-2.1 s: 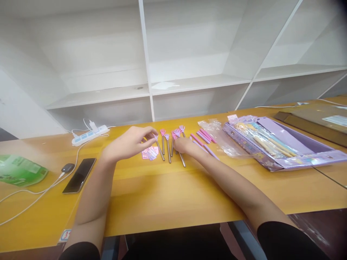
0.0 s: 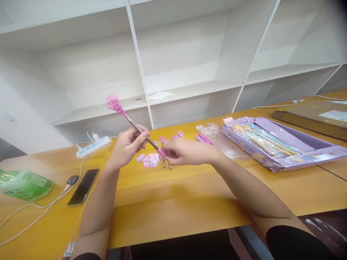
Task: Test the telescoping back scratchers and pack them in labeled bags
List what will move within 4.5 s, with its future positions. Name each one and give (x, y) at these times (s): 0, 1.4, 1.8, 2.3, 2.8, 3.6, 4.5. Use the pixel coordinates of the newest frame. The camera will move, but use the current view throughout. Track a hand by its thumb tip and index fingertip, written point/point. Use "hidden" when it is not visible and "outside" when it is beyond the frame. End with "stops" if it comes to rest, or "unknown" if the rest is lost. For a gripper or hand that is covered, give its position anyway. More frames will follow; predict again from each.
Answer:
pink telescoping back scratcher: (133, 124) (159, 99) (174, 94) (200, 120) (193, 116) (174, 115) (175, 121)
pink handle sleeve: (163, 153) (169, 143) (168, 141) (165, 143) (156, 129) (140, 123) (151, 126)
left hand: (148, 132)/(147, 136) (152, 142)/(155, 125) (164, 145)/(168, 140) (162, 148)/(162, 154) (149, 133)/(150, 132) (134, 125)/(139, 123) (145, 128)/(149, 128)
right hand: (169, 160)/(173, 159) (166, 140)/(170, 145) (163, 140)/(168, 143) (201, 97)/(207, 91) (231, 92)/(211, 101) (202, 100)/(202, 105) (194, 106)/(194, 113)

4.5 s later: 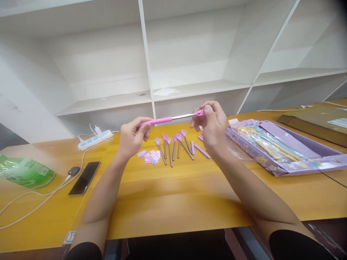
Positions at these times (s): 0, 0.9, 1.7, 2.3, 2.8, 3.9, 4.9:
pink telescoping back scratcher: (182, 117) (173, 116) (167, 128) (164, 119) (176, 104) (182, 99) (189, 102)
pink handle sleeve: (156, 121) (153, 120) (150, 131) (132, 121) (101, 115) (80, 114) (96, 117)
left hand: (151, 123)/(154, 124) (147, 120)/(151, 123) (157, 133)/(157, 131) (139, 121)/(140, 122) (107, 114)/(107, 116) (96, 115)/(85, 114) (108, 117)/(100, 118)
right hand: (204, 102)/(202, 110) (190, 110)/(187, 111) (177, 128)/(175, 128) (187, 117)/(190, 119) (248, 89)/(249, 95) (261, 93)/(265, 84) unknown

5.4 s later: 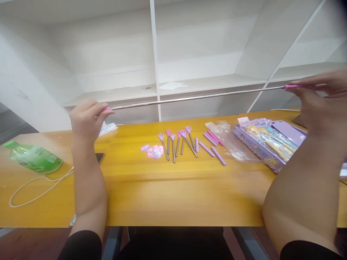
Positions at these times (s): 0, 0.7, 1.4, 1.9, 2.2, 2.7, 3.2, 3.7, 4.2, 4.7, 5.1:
pink telescoping back scratcher: (197, 97) (178, 114) (177, 126) (175, 129) (174, 129) (173, 129) (174, 110) (178, 97) (193, 95) (189, 92) (195, 91)
pink handle sleeve: (105, 110) (146, 120) (154, 129) (155, 131) (151, 127) (143, 121) (135, 114) (99, 107) (105, 108) hidden hidden
left hand: (116, 110)/(109, 112) (154, 122)/(146, 122) (165, 132)/(157, 129) (163, 133)/(159, 133) (162, 133)/(162, 130) (164, 131)/(162, 131) (141, 115)/(141, 115) (105, 108)/(103, 106) (111, 108)/(109, 109) (105, 105)/(102, 107) (105, 107)/(103, 106)
right hand: (284, 83)/(289, 80) (210, 107)/(209, 111) (199, 118)/(197, 124) (189, 128)/(188, 131) (186, 128)/(184, 129) (182, 130)/(183, 131) (207, 109)/(209, 110) (252, 90)/(256, 89) (280, 81)/(283, 86) (276, 84)/(272, 82) (290, 82)/(289, 76)

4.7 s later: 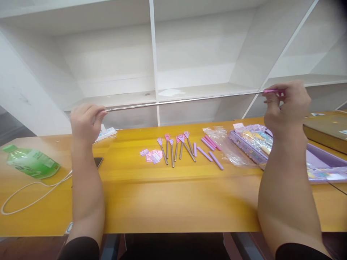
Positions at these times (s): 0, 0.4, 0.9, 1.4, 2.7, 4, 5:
pink telescoping back scratcher: (187, 100) (192, 99) (195, 99) (195, 101) (171, 137) (169, 135) (184, 105)
pink handle sleeve: hidden hidden hidden hidden (137, 139) (133, 135) (97, 121)
left hand: (108, 111)/(104, 112) (108, 112)/(106, 112) (106, 112)/(106, 114) (114, 115)/(114, 114) (165, 138)/(163, 141) (162, 136)/(159, 138) (103, 114)/(101, 115)
right hand: (265, 94)/(263, 92) (278, 92)/(277, 88) (287, 92)/(286, 87) (279, 94)/(275, 89) (188, 134)/(178, 139) (183, 134)/(180, 138) (270, 91)/(267, 97)

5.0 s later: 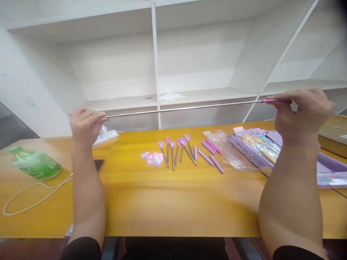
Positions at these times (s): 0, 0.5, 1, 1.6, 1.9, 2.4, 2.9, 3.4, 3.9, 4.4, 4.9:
pink telescoping back scratcher: (185, 108) (191, 102) (190, 102) (193, 102) (196, 103) (177, 126) (176, 127) (172, 142) (154, 131) (156, 133) (155, 126)
pink handle sleeve: (101, 122) (86, 116) (80, 116) (81, 118) (84, 119) (131, 134) (123, 134) (140, 144) hidden hidden hidden
clear plastic bag: hidden hidden hidden hidden hidden hidden hidden hidden (234, 138) (233, 143) (239, 107)
left hand: (107, 116)/(104, 116) (114, 117)/(108, 115) (107, 114)/(105, 114) (109, 116)/(108, 115) (111, 117)/(110, 117) (156, 130)/(153, 133) (151, 130)/(148, 134) (169, 145)/(166, 145) (153, 134)/(154, 131) (156, 136)/(155, 134) (150, 132)/(158, 133)
right hand: (269, 95)/(266, 101) (273, 96)/(270, 93) (272, 94)/(271, 94) (278, 92)/(278, 92) (280, 93)/(281, 93) (204, 121)/(195, 123) (205, 123)/(195, 125) (184, 141)/(174, 142) (226, 131)/(232, 135) (229, 141)/(233, 141) (239, 114)/(241, 116)

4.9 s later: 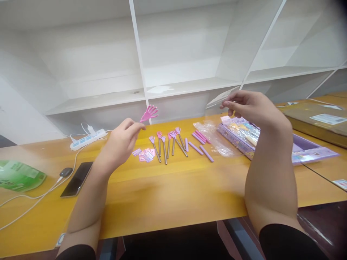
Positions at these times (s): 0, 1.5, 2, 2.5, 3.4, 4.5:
pink telescoping back scratcher: (140, 123) (157, 133) (190, 123) (184, 134) (180, 132) (186, 139)
clear plastic bag: (222, 98) (144, 140) (108, 148) (116, 162) (126, 182) (141, 176)
left hand: (136, 130)/(145, 130) (165, 158)/(156, 163) (141, 154)/(142, 157) unknown
right hand: (223, 105)/(225, 107) (158, 135)/(159, 138) (182, 131)/(180, 126) (159, 144)/(162, 144) (168, 132)/(165, 134) (179, 142)/(183, 147)

